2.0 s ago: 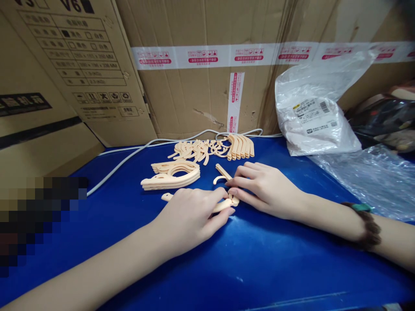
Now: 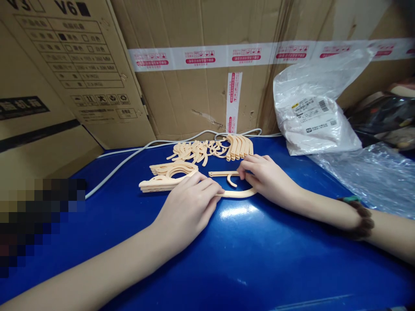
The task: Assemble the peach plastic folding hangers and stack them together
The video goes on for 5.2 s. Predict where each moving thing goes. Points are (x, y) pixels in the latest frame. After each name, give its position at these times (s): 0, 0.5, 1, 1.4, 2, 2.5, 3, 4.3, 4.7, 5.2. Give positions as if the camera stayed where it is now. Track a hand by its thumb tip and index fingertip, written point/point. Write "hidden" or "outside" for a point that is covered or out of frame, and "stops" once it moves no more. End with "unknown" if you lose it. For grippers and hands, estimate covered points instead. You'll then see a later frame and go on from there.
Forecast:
peach folding hanger body: (239, 185) (231, 185) (226, 183) (227, 183) (230, 182) (231, 183) (232, 182) (230, 180) stops
peach notched hanger extension: hidden hidden hidden hidden hidden hidden (195, 121) (221, 185) (220, 189) (219, 191)
left hand: (220, 196)/(223, 197) (223, 200)/(224, 198) (225, 200)/(224, 197) (221, 192)/(219, 188) (205, 147)/(191, 152) (202, 149)/(193, 150) (192, 126)/(189, 133) (214, 191)/(209, 190) (210, 192)/(205, 194) (215, 198)/(208, 201)
right hand: (248, 173)/(242, 180) (232, 185)/(230, 186) (230, 192)/(227, 193) (229, 192)/(228, 193) (231, 192)/(228, 193) (232, 191)/(228, 193) (233, 192)/(230, 193) (230, 193)/(225, 191) (231, 189)/(236, 190) (230, 192)/(232, 192)

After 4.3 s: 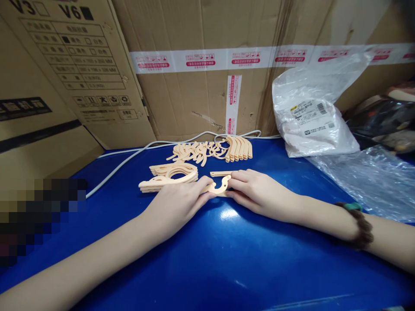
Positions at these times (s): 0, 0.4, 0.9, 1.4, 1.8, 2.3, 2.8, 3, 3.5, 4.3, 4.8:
peach folding hanger body: (228, 181) (229, 178) (228, 178) (229, 181) (233, 181) (240, 177) (239, 179) (238, 178) (239, 177) (237, 178) (236, 180)
peach notched hanger extension: (219, 187) (218, 191) (217, 192) (215, 202) (208, 200) (202, 194) (205, 190) (207, 189) (209, 188) (206, 197) (209, 198)
left hand: (212, 192)/(207, 191) (208, 193)/(203, 195) (213, 199)/(206, 202) (217, 208)/(202, 211) (215, 204)/(194, 208) (205, 195)/(197, 202) (204, 192)/(198, 204) (206, 191)/(200, 205) (209, 190)/(204, 203) (213, 202)/(200, 207) (211, 200)/(200, 203)
right hand: (228, 194)/(223, 192) (228, 191)/(234, 191) (227, 193)/(229, 194) (224, 205)/(222, 201) (230, 203)/(231, 205) (232, 198)/(229, 197) (226, 200)/(223, 194) (226, 199)/(221, 194) (228, 199)/(217, 193) (226, 201)/(216, 195) (226, 202)/(216, 195)

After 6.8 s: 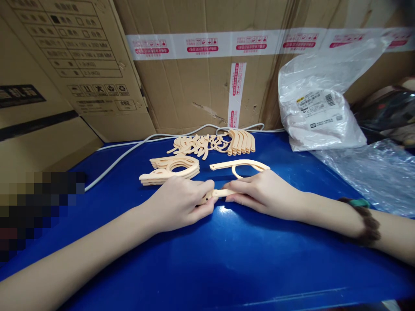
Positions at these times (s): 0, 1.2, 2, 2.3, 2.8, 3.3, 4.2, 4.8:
peach folding hanger body: (240, 174) (240, 176) (240, 184) (240, 186) (244, 187) (248, 188) stops
peach notched hanger extension: (206, 197) (208, 201) (209, 203) (207, 207) (215, 211) (221, 212) (220, 206) (228, 200)
left hand: (213, 198)/(201, 205) (214, 200)/(203, 207) (214, 202)/(203, 210) (216, 207)/(204, 213) (202, 218)/(223, 216) (204, 203)/(228, 213) (242, 236)/(227, 205) (224, 221)/(235, 208)
right hand: (229, 198)/(225, 194) (227, 202)/(227, 193) (240, 168)/(240, 166) (239, 171)/(241, 174) (247, 171)/(246, 174) (248, 169)/(250, 172) (246, 168)/(241, 165) (247, 170)/(240, 164)

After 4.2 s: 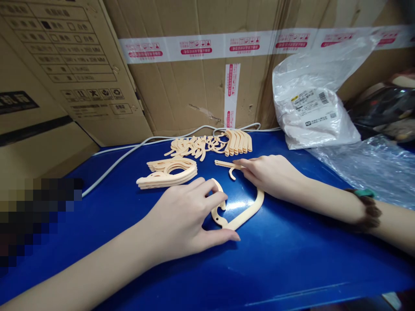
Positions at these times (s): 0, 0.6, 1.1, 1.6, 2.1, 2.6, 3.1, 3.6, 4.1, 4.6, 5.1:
peach folding hanger body: (247, 190) (246, 189) (246, 187) (243, 184) (237, 184) (236, 190) (229, 212) (206, 194) (200, 201) (208, 207) (215, 212)
peach notched hanger extension: (217, 207) (225, 201) (234, 197) (234, 198) (221, 194) (219, 191) (220, 190) (216, 186) (214, 183) stops
left hand: (239, 237)/(224, 206) (221, 223)/(232, 209) (216, 220)/(234, 212) (210, 215)/(233, 207) (209, 196)/(221, 192) (211, 198)/(212, 199) (217, 199)/(215, 196) (201, 185)/(207, 191) (202, 182)/(204, 184) (215, 197)/(210, 197) (218, 207)/(214, 208)
right hand: (242, 168)/(237, 165) (243, 170)/(236, 165) (243, 170)/(240, 167) (244, 172)/(239, 167) (240, 174)/(242, 173) (239, 180)/(244, 181) (230, 192)/(243, 199) (227, 199)/(233, 190) (227, 217)/(240, 212) (216, 160)/(224, 162) (197, 152)/(207, 155)

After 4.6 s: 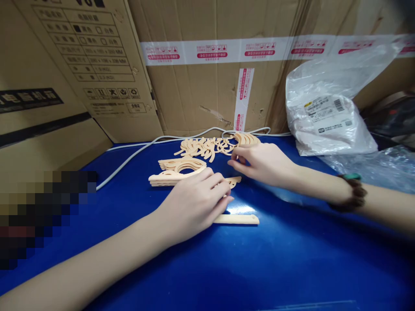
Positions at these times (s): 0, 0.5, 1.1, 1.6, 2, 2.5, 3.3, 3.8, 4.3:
peach folding hanger body: (224, 207) (231, 213) (233, 214) (229, 213) (229, 213) (225, 203) (233, 190) stops
peach notched hanger extension: hidden (213, 154) (226, 129) (252, 188) (250, 195) (247, 195) (256, 186) (255, 186) (264, 187)
left hand: (232, 198)/(225, 198) (235, 208)/(228, 209) (235, 206)/(235, 207) (240, 199)/(237, 193) (239, 200)/(234, 202) (245, 214)/(239, 196) (243, 206)/(238, 203) (242, 200)/(238, 201) (242, 198)/(240, 198)
right hand: (231, 161)/(237, 164) (210, 153)/(219, 156) (245, 137)/(249, 147) (273, 164)/(286, 181) (253, 197)/(249, 193) (256, 203)/(260, 206) (260, 188)/(269, 197) (258, 189)/(268, 200) (255, 196)/(260, 204)

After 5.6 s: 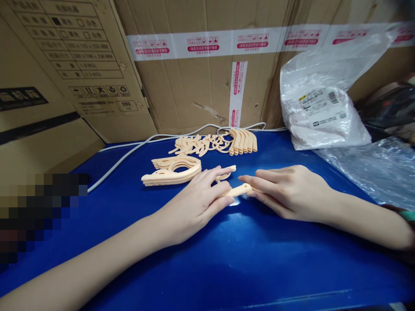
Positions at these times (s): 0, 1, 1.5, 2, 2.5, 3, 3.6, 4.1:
right hand: (252, 194)/(246, 185) (249, 197)/(268, 202) (244, 190)/(271, 196) (245, 190)/(270, 197) (245, 191)/(268, 200) (250, 191)/(261, 197) (246, 190)/(269, 196) (245, 192)/(268, 202)

